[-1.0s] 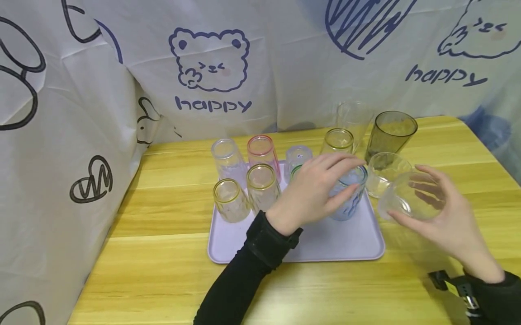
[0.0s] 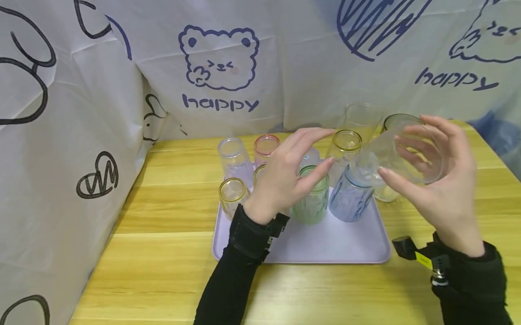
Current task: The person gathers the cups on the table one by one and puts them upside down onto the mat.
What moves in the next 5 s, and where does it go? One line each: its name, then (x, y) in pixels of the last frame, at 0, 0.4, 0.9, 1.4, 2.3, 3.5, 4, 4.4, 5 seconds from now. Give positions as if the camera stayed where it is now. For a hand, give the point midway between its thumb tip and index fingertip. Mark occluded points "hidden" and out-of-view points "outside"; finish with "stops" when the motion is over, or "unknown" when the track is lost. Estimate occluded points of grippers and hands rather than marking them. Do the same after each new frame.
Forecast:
short clear glass cup: (399, 158) (380, 146) (353, 152) (339, 160) (330, 166) (236, 238) (239, 238) (238, 234) (234, 236)
left hand: (327, 147) (323, 145) (333, 152) (339, 159) (328, 165) (242, 234) (247, 229) (250, 225) (245, 223)
right hand: (391, 148) (383, 133) (362, 132) (349, 135) (354, 134) (268, 201) (267, 206) stops

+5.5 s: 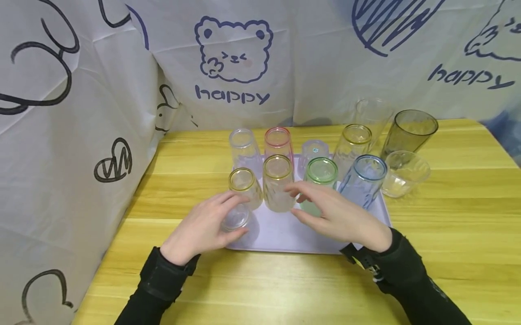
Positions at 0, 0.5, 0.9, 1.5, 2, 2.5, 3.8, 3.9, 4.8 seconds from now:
short clear glass cup: (238, 225) (230, 233) stops
short clear glass cup: (405, 174) (405, 174) (405, 174) (405, 174) (405, 174) (405, 174) (430, 162) (440, 156) (358, 180)
left hand: (248, 213) (256, 205) (283, 187) (333, 157) (358, 163) (358, 174) (339, 159) (337, 154) (328, 176)
right hand: (284, 198) (311, 187) (364, 165) (455, 157) (429, 168) (408, 169) (427, 152) (438, 149) (365, 160)

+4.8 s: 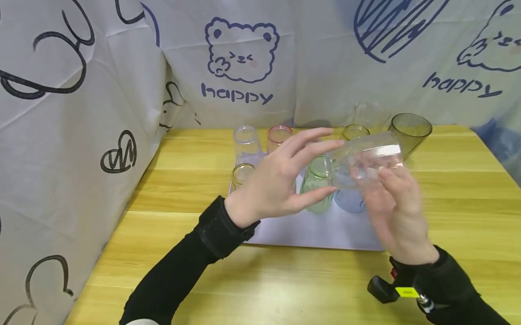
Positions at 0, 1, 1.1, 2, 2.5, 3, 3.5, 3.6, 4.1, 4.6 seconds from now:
short clear glass cup: (366, 162) (333, 183) (329, 182) (280, 207) (284, 215) stops
left hand: (333, 167) (313, 187) (309, 189) (281, 206) (288, 214) (289, 215) (284, 212) (283, 212) (291, 198) (311, 160)
right hand: (367, 154) (325, 177) (321, 182) (344, 190) (344, 189) (348, 192) (347, 194) (346, 194) (362, 186) (407, 158)

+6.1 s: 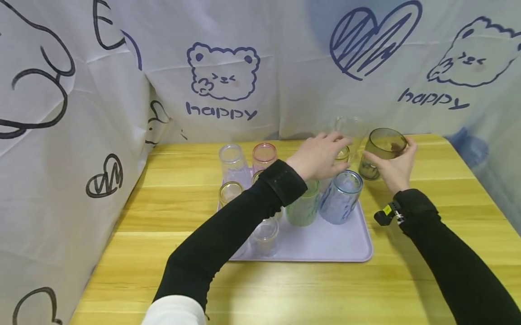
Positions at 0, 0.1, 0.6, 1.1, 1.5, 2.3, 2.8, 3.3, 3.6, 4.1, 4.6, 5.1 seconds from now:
tall smoky gray glass: (381, 153) (381, 152) (381, 154) (388, 149) (401, 143) (341, 167) (333, 174) (323, 174) (310, 184) (311, 198) (306, 202) (316, 207)
left hand: (344, 153) (344, 154) (342, 154) (334, 150) (332, 145) (318, 168) (317, 182) (306, 180) (299, 180) (306, 187) (310, 191) (293, 197)
right hand: (376, 143) (373, 144) (371, 146) (377, 144) (391, 140) (351, 151) (341, 159) (342, 165) (348, 180) (309, 199) (303, 199) (301, 206)

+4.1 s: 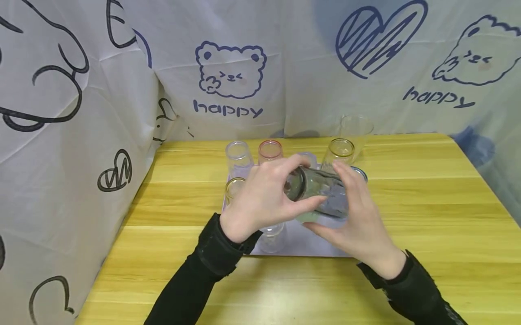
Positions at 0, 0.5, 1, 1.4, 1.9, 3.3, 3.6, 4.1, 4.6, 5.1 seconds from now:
tall smoky gray glass: (318, 190) (313, 195) (323, 201) (319, 214) (310, 225) stops
left hand: (313, 182) (316, 186) (300, 192) (274, 208) (266, 218) (260, 219) (260, 218) (261, 218) (256, 211) (251, 194)
right hand: (315, 193) (309, 194) (307, 201) (303, 214) (298, 222) (307, 223) (306, 222) (307, 224) (322, 213) (355, 190)

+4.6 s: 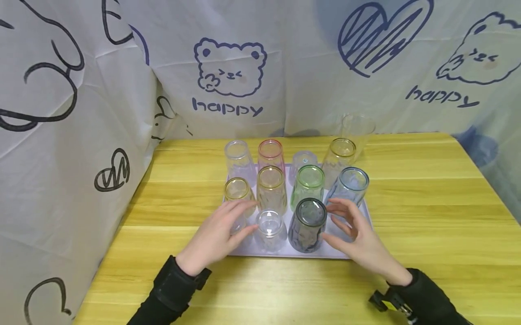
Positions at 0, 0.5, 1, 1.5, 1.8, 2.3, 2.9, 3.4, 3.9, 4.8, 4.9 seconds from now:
tall clear glass: (356, 135) (356, 135) (356, 135) (356, 135) (356, 135) (356, 135) (352, 134) (365, 142) (379, 149) (382, 131) (373, 135)
left hand: (255, 212) (250, 195) (273, 157) (301, 134) (312, 134) (318, 139) (319, 137) (323, 136) (326, 134) (312, 126) (310, 130)
right hand: (323, 215) (356, 192) (388, 152) (386, 133) (377, 130) (359, 130) (348, 129) (361, 134) (375, 136) (394, 123) (390, 126)

